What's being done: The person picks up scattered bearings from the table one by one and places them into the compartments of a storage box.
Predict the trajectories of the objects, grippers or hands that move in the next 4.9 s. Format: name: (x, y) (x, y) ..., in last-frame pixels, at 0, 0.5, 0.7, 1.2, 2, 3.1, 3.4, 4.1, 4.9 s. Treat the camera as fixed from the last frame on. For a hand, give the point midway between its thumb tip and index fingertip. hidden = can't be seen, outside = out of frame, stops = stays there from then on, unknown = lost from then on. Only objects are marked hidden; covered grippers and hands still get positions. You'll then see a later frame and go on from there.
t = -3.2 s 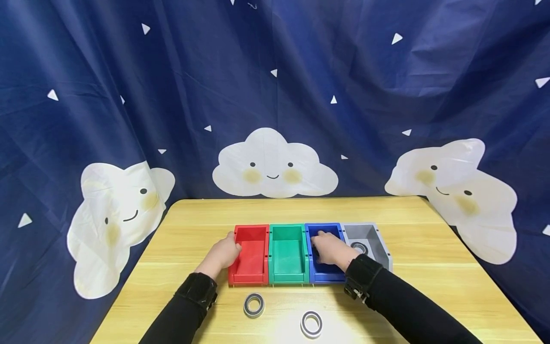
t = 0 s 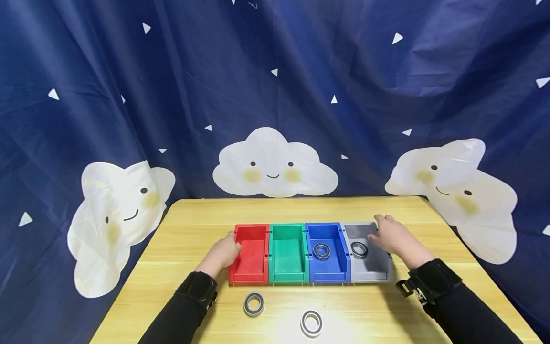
left hand: (236, 241) (236, 242) (236, 242) (236, 243) (236, 238) (312, 301) (319, 320) (319, 334) (319, 334)

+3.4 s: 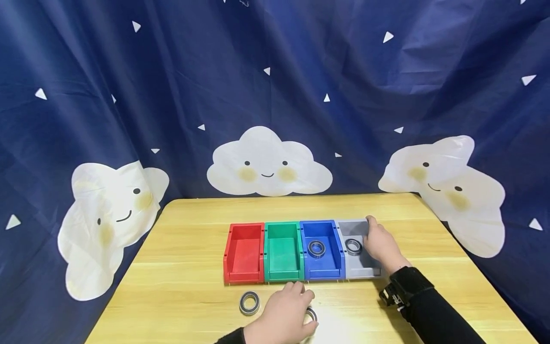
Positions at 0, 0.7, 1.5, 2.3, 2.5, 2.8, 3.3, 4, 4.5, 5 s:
metal ball bearing: (307, 319) (309, 321) (310, 321) (297, 300) (291, 288) (288, 269) (286, 252) (287, 246) (289, 249) hidden
left hand: (314, 317) (314, 330) (314, 331) (302, 305) (296, 293) (292, 275) (290, 256) (293, 248) stops

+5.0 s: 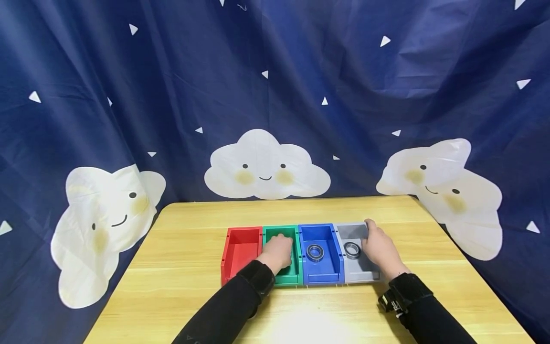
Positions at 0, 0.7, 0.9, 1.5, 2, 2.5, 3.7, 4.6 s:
left hand: (290, 254) (289, 254) (289, 253) (291, 251) (286, 258) (277, 267) (264, 312) (257, 312)

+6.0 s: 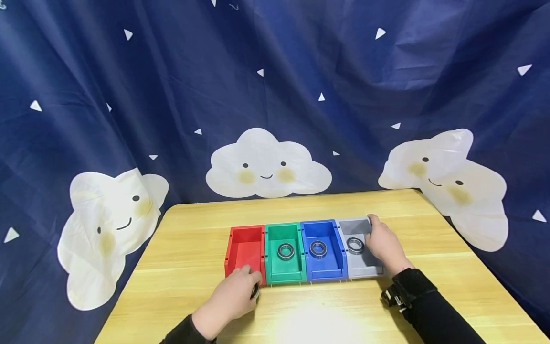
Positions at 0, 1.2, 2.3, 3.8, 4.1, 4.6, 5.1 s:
metal ball bearing: (253, 290) (254, 248) (255, 251) hidden hidden hidden (250, 254)
left hand: (259, 293) (258, 254) stops

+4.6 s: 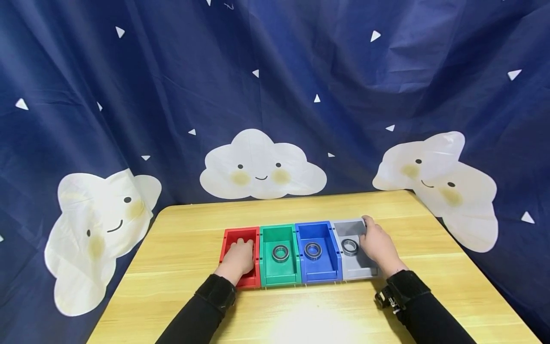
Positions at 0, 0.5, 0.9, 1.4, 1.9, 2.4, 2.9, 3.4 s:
left hand: (252, 257) (252, 254) (252, 254) (247, 252) (231, 250) (224, 251) (225, 254) (220, 245)

